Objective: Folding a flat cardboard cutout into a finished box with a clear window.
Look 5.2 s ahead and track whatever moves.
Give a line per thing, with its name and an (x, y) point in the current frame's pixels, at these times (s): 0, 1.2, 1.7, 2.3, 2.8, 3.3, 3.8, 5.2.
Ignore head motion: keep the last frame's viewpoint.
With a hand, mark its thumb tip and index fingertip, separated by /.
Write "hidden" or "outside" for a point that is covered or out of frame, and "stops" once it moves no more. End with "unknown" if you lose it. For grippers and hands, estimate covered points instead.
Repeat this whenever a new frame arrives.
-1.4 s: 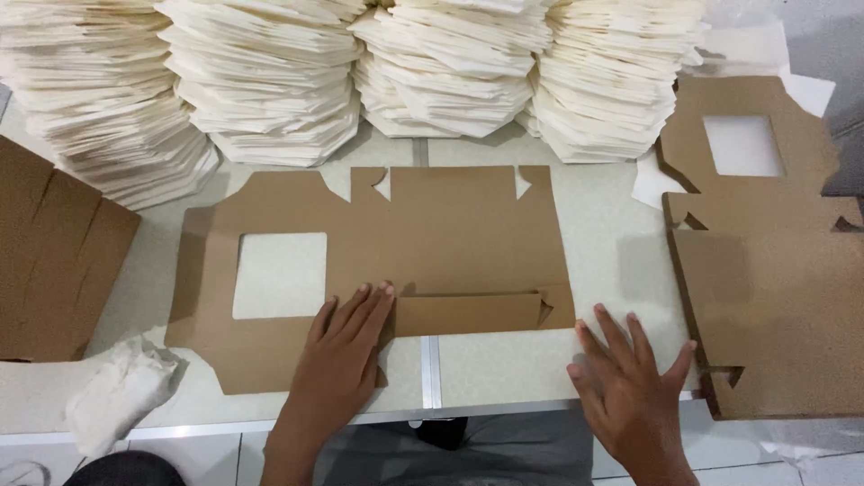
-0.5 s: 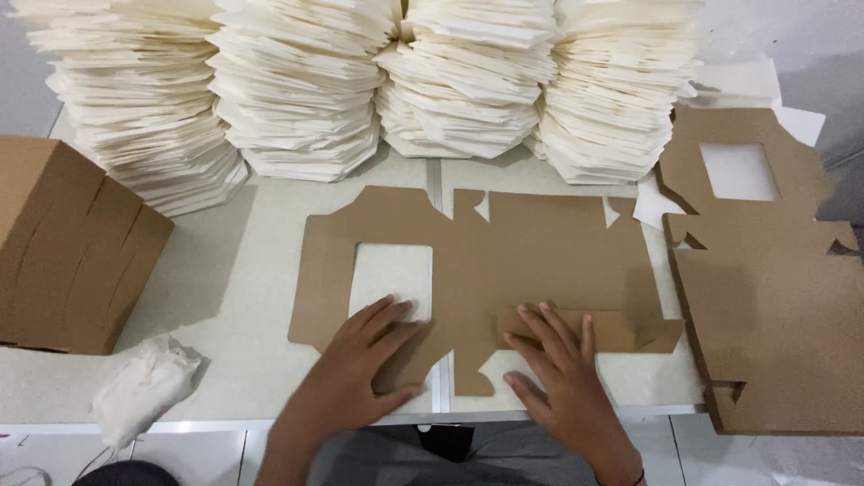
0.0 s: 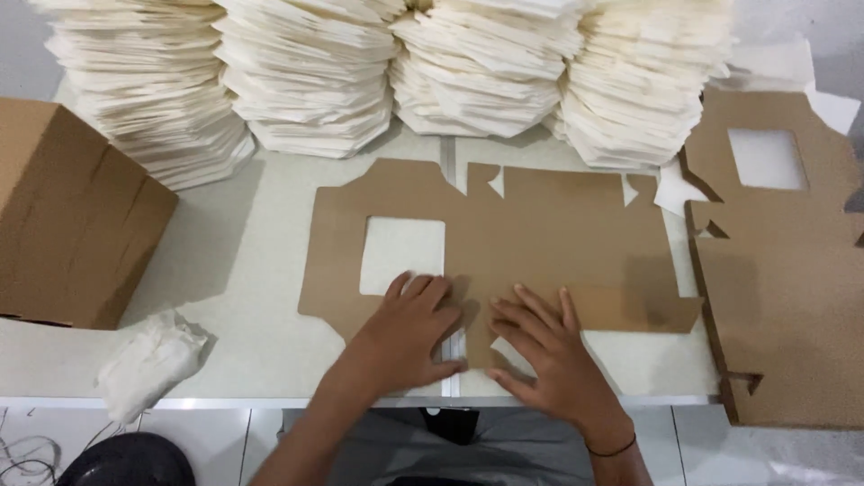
brown cardboard box cutout with window: (494, 257) (491, 228) (492, 225) (491, 226) (490, 225) (491, 221) (500, 231) (498, 240)
left hand: (462, 371)/(450, 325) (477, 305)/(465, 279) (473, 293)/(472, 264) (483, 300)/(495, 250) (480, 300)/(497, 245) (470, 261)/(479, 233) (397, 195)/(402, 189) (376, 193)/(374, 167)
right hand: (486, 372)/(486, 324) (483, 298)/(489, 237) (487, 282)/(497, 225) (483, 294)/(490, 233) (473, 297)/(490, 228) (460, 298)/(489, 227) (478, 306)/(495, 232) (450, 354)/(451, 310)

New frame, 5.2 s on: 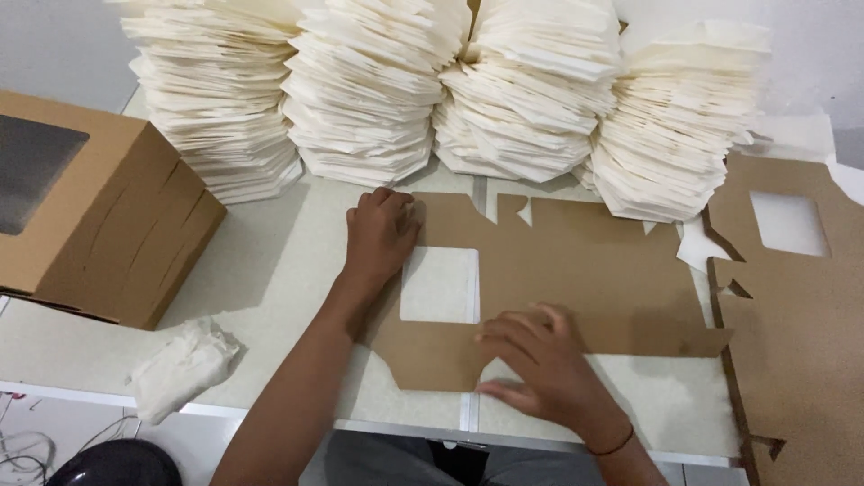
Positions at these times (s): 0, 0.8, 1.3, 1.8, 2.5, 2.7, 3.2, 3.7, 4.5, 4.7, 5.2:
left hand: (411, 225)/(411, 200) (418, 231)/(427, 204) (416, 356)/(410, 354) (411, 332)/(420, 299) (429, 399)/(441, 328) (428, 382)/(441, 330) (450, 388)/(438, 327) (448, 393)/(440, 330) (410, 394)/(392, 337) (400, 393)/(382, 338) (388, 387)/(345, 335)
right hand: (474, 389)/(478, 345) (478, 353)/(474, 351) (472, 354)/(474, 328) (469, 337)/(458, 306) (422, 406)/(455, 332) (420, 425)/(456, 335) (454, 424)/(483, 350) (402, 451)/(453, 347) (407, 421)/(443, 334) (412, 418)/(444, 338) (416, 428)/(458, 351)

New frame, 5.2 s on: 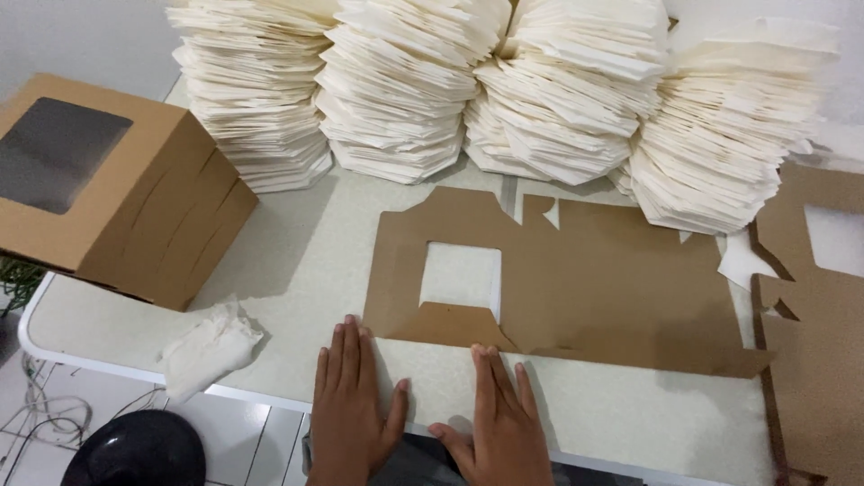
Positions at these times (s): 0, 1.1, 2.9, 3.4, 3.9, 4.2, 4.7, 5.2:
brown cardboard box cutout with window: (553, 281) (550, 281) (546, 353) (541, 279) (546, 265) (543, 256) (551, 268) (551, 273)
left hand: (403, 383)/(364, 329) (402, 387)/(393, 345) unknown
right hand: (429, 427)/(477, 353) (451, 409)/(502, 355) (783, 397)/(791, 401) (574, 388)/(570, 336) (583, 431)/(590, 387) (593, 422)/(598, 381) outside/(555, 449) (559, 433)/(560, 429)

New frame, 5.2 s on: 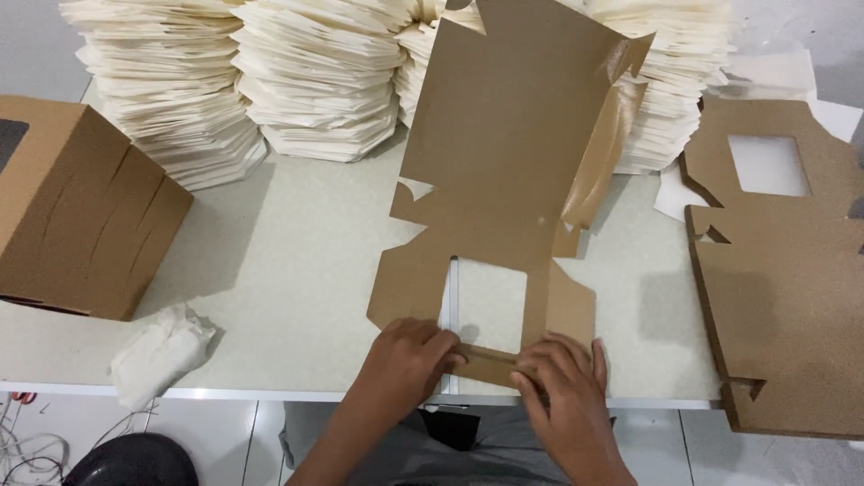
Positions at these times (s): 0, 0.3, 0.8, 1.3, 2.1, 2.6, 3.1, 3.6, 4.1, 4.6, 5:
brown cardboard box cutout with window: (493, 225) (495, 224) (497, 225) (495, 225) (494, 223) (493, 225) (485, 225) (473, 226) (489, 275) (498, 318) (497, 298)
left hand: (462, 351)/(445, 354) (462, 349)/(451, 327) (463, 392)/(476, 361) (437, 404)/(434, 353) (442, 408)/(437, 353) (430, 409)/(431, 356) (408, 408)/(414, 357) (388, 404)/(387, 361) (406, 430)/(383, 387) (302, 401)/(288, 374) (387, 350)/(363, 300)
right hand: (517, 376)/(519, 373) (512, 387)/(498, 371) (473, 418)/(471, 371) (522, 424)/(520, 382) (433, 421)/(453, 356) (430, 417)/(439, 362) (536, 416)/(526, 397) (575, 391)/(554, 362) (539, 391)/(527, 398) (472, 446)/(457, 427) (597, 381)/(592, 320)

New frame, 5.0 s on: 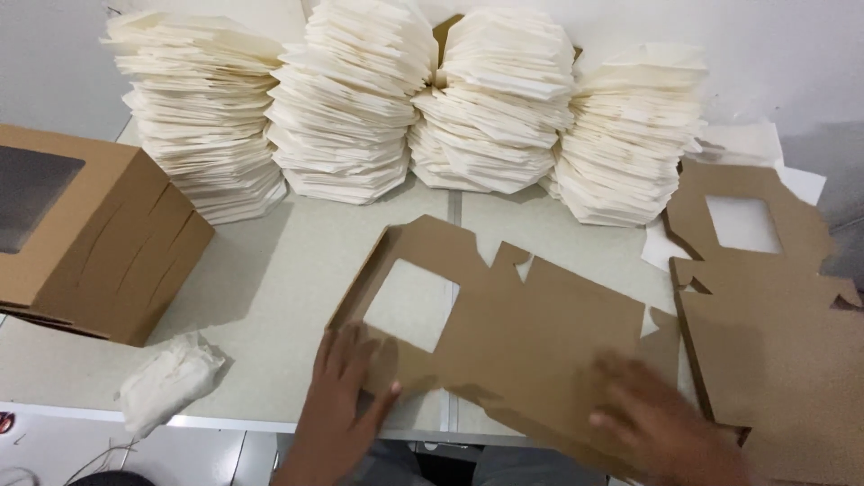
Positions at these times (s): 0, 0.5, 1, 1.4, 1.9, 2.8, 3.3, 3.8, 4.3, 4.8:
brown cardboard box cutout with window: (499, 340) (452, 351) (478, 320) (495, 291) (489, 306) (500, 306) (494, 306) (496, 306) (489, 303) (485, 299)
left hand: (394, 387)/(373, 337) (354, 335)/(310, 284) (377, 255)/(310, 198) (427, 273)/(395, 190) (430, 274)/(434, 253) (491, 357)/(490, 280) (461, 359)/(437, 307) (424, 398)/(426, 363) (414, 372)/(386, 312) (420, 270)/(428, 250)
right hand: (594, 427)/(589, 366) (546, 394)/(564, 326) (531, 285)/(542, 259) (543, 263)/(560, 260) (524, 278)/(550, 290) (541, 280)/(546, 263) (537, 279)/(540, 263) (536, 279)/(538, 265) (536, 273)/(540, 274) (534, 277)/(546, 279)

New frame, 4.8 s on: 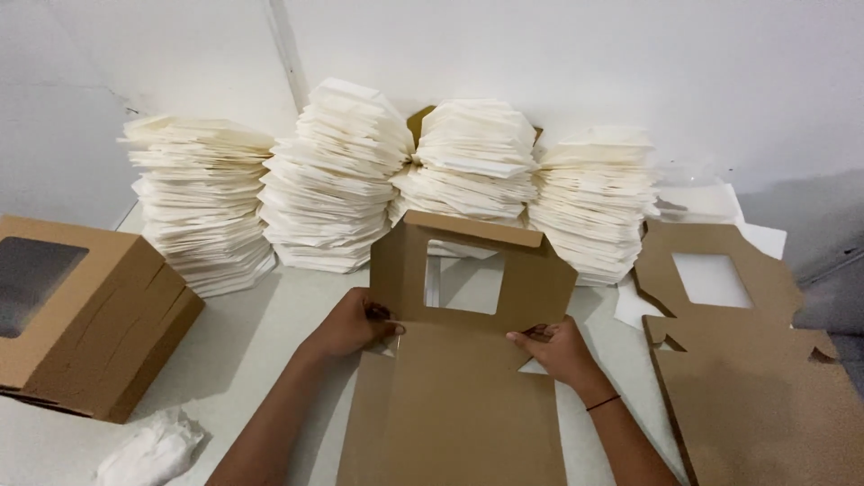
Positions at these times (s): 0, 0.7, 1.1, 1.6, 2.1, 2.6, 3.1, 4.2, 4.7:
brown cardboard box cutout with window: (462, 362) (469, 405) (469, 398) (486, 426) (484, 451) (470, 454) (459, 411) stops
left hand: (396, 334)/(405, 315) (403, 340)/(426, 332) (384, 320)/(429, 282) (414, 427)/(446, 394) (386, 481)/(445, 427) (452, 392)/(466, 345) (455, 349)/(466, 311) (439, 327)/(454, 318) (444, 330)/(456, 318)
right hand: (509, 338)/(522, 339) (515, 351)/(502, 336) (512, 356)/(499, 337) (561, 333)/(551, 304) (527, 389)/(500, 362) (494, 377)/(469, 346) (472, 344)/(458, 322) (508, 330)/(498, 330) (479, 344)/(466, 320)

